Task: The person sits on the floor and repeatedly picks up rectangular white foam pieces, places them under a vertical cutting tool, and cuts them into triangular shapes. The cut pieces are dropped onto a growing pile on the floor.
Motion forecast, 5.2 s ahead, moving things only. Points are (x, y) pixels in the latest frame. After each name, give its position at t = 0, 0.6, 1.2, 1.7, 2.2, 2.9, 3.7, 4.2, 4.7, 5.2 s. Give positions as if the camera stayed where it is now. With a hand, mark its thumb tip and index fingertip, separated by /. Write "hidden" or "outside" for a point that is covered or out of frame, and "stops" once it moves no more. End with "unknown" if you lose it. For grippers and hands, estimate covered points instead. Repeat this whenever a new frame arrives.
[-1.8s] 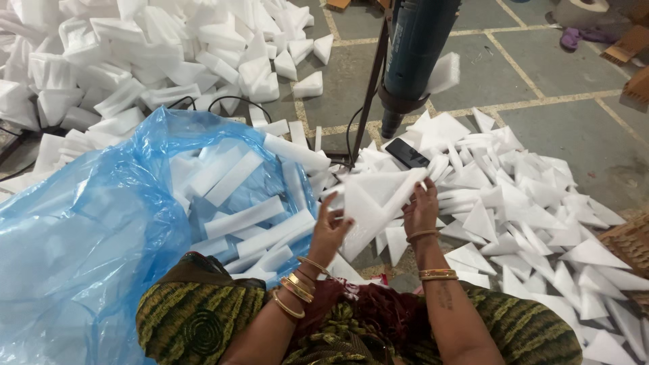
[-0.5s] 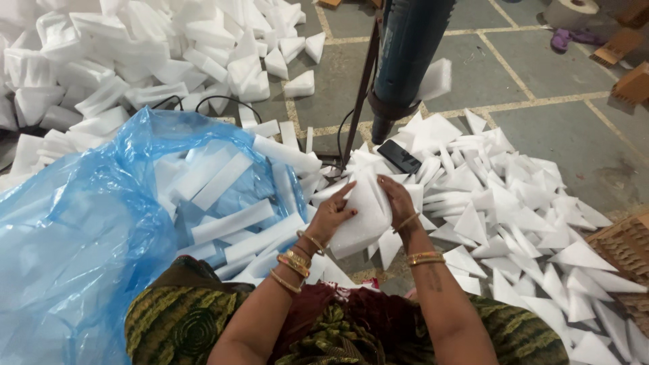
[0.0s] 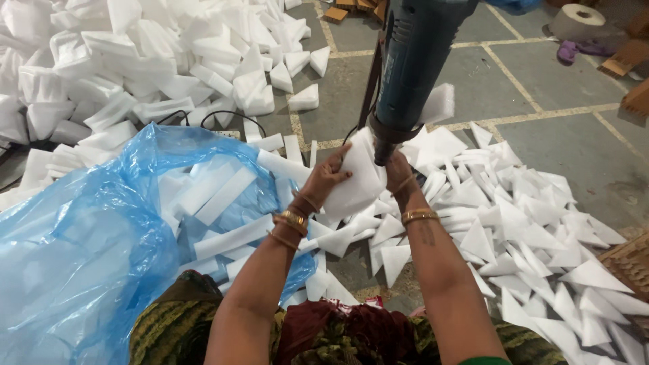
folded white foam corner piece: (357, 178) (356, 251) (358, 266) (351, 242) (341, 239) (353, 254) (353, 251) (355, 234) (356, 175) (347, 253)
left hand: (351, 176)/(350, 144) (353, 248)/(353, 215) (358, 273)/(363, 235) (316, 225)/(327, 227) (326, 240)/(319, 204) (352, 261)/(349, 226) (360, 265)/(346, 222) (354, 241)/(349, 206) (357, 172)/(356, 142) (352, 252)/(343, 215)
right hand: (377, 149)/(368, 145) (370, 220)/(362, 202) (379, 231)/(365, 210) (341, 259)/(341, 230) (359, 237)/(365, 215) (372, 230)/(368, 216) (370, 228)/(363, 217) (377, 212)/(366, 203) (404, 146)/(372, 139) (378, 230)/(355, 208)

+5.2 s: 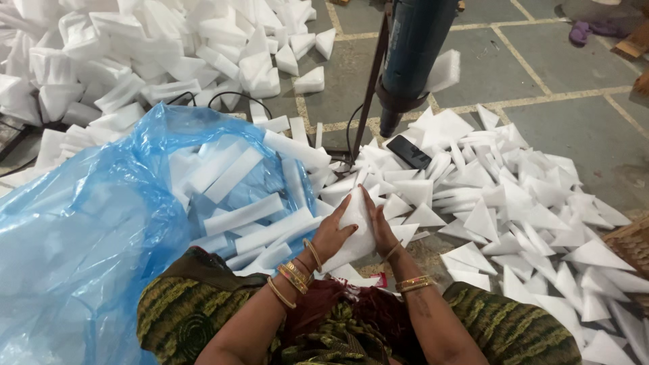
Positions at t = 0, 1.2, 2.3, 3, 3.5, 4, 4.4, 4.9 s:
folded white foam corner piece: (353, 229) (330, 209) hidden hidden hidden hidden hidden hidden
long white foam strip: hidden hidden (283, 247) (292, 242) (312, 225) (316, 183) (310, 170) (316, 232)
long white foam strip: (274, 232) (274, 232) (274, 232) (282, 232) (301, 217) (307, 179) (303, 167) (298, 213)
white foam triangle: hidden hidden (323, 267) (320, 266) (318, 273) (346, 237) (354, 226) (347, 244)
left hand: (357, 228)/(349, 193) (286, 197)/(290, 198) (253, 180)/(251, 182) (284, 256)/(269, 235) (294, 240)/(291, 226) (304, 191)/(299, 168) (302, 175)/(292, 155) (309, 231)/(305, 216)
right hand: (383, 206)/(360, 187) (363, 200)/(367, 178) (330, 275)/(335, 254) (321, 282)/(325, 250) (325, 281)/(320, 255) (341, 224)/(348, 210) (356, 211)/(365, 200) (341, 225)/(349, 215)

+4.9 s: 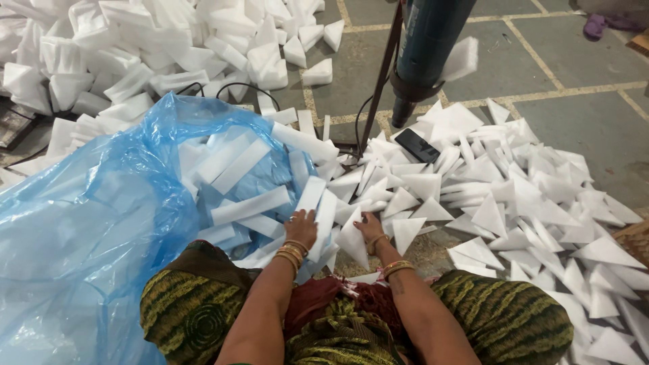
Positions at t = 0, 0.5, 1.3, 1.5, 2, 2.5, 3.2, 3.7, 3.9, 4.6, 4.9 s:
long white foam strip: (323, 225) (323, 221) (305, 196) (316, 201) (324, 208) (322, 210) (331, 219) (335, 219) (337, 219) (376, 177) (348, 212)
white foam triangle: (354, 238) (356, 240) (333, 191) (343, 188) (345, 198) (357, 206) (359, 206) (360, 205) (362, 205) (399, 164) (373, 191)
left hand: (317, 224)/(313, 208) (323, 250)/(326, 236) (307, 193)/(301, 187) (317, 195)/(316, 188) (319, 186)/(323, 189) (321, 189)/(324, 174) (331, 200)/(335, 176) (334, 199)/(338, 178) (333, 193)/(341, 177) (376, 145)/(388, 147) (348, 185)/(355, 168)
right hand: (349, 219)/(356, 209) (353, 221)/(358, 212) (359, 207)/(349, 200) (357, 202)/(360, 194) (352, 211)/(355, 185) (374, 202)/(366, 201) (365, 201)/(363, 183) (365, 203)/(362, 184) (368, 203)/(365, 185) (406, 159)/(405, 141) (380, 191)/(377, 169)

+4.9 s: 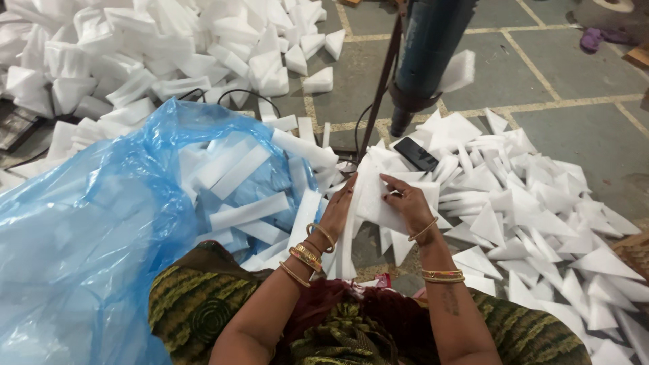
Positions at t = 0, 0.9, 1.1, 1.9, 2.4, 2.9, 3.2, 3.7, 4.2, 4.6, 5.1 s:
long white foam strip: (351, 218) (312, 210) (294, 208) (289, 219) (295, 215) (320, 216) (326, 216) (353, 213) (373, 185) (344, 224) (332, 230)
white foam triangle: (375, 198) (328, 220) (315, 222) (311, 228) (310, 224) (338, 237) (343, 240) (368, 237) (387, 215) (361, 244) (349, 248)
white foam triangle: hidden hidden hidden (345, 232) (345, 188) (341, 191) (346, 194) (375, 192) (401, 168) (370, 201) (358, 206)
left hand: (351, 191)/(358, 175) (306, 199)/(306, 188) (293, 197)/(294, 190) (287, 197)/(279, 188) (296, 197)/(288, 184) (319, 193)/(316, 177) (324, 193)/(328, 180) (350, 186)/(355, 175) (376, 155)/(386, 151) (345, 200)/(347, 181) (337, 209)/(338, 185)
right hand: (382, 198)/(379, 176) (336, 221)/(333, 214) (333, 231)/(329, 219) (353, 229)/(351, 215) (354, 191)/(355, 180) (353, 200)/(350, 180) (359, 204)/(356, 182) (382, 203)/(382, 182) (415, 175)/(413, 156) (379, 207)/(377, 185) (367, 213)/(366, 188)

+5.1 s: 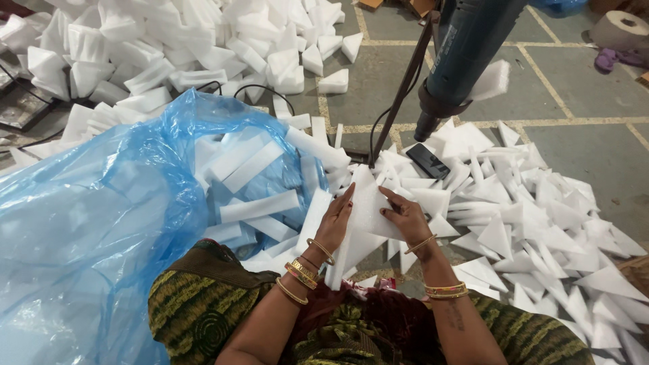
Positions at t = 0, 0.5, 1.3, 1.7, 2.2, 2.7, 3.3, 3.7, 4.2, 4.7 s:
long white foam strip: (344, 228) (337, 240) (353, 256) (380, 222) (366, 235) (365, 241) (390, 202) (391, 162) (381, 233) (373, 250)
white foam triangle: (360, 246) (374, 249) (364, 233) (360, 226) hidden hidden hidden hidden hidden hidden
white foam triangle: (372, 206) (365, 200) (374, 205) (381, 191) hidden hidden hidden hidden hidden hidden
left hand: (351, 207)/(353, 184) (347, 208)/(359, 197) (361, 216)/(376, 215) (350, 210)/(344, 184) (364, 220)/(359, 190) (363, 230)/(364, 194) (388, 192)/(392, 159) (390, 146)/(395, 115) (381, 219)/(383, 188) (378, 240)/(382, 206)
right hand: (380, 213)/(380, 189) (400, 196)/(388, 188) (402, 203)/(379, 192) (423, 195)/(422, 192) (388, 200)/(379, 193) (382, 203)/(372, 199) (413, 167)/(399, 164) (415, 125)/(401, 124) (398, 193)/(387, 179) (396, 199)/(380, 185)

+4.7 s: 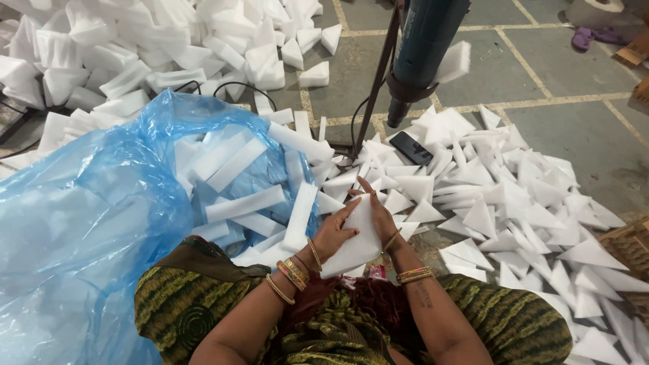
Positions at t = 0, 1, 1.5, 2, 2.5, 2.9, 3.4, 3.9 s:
long white foam strip: (355, 243) (334, 219) (332, 206) (347, 221) (352, 230) (351, 232) (355, 232) (364, 199)
left hand: (358, 233)/(361, 198) (330, 204)/(325, 172) (317, 195)/(309, 172) (344, 218)/(338, 180) (348, 232)/(346, 193) (352, 228)/(344, 193) (352, 226)/(345, 195) (360, 192)/(359, 163)
right hand: (374, 191)/(358, 178) (357, 209)/(343, 196) (344, 223)/(344, 196) (373, 193)/(367, 181) (368, 199)/(364, 190) (366, 199)/(360, 191) (369, 199)/(361, 193) (402, 165)/(376, 163)

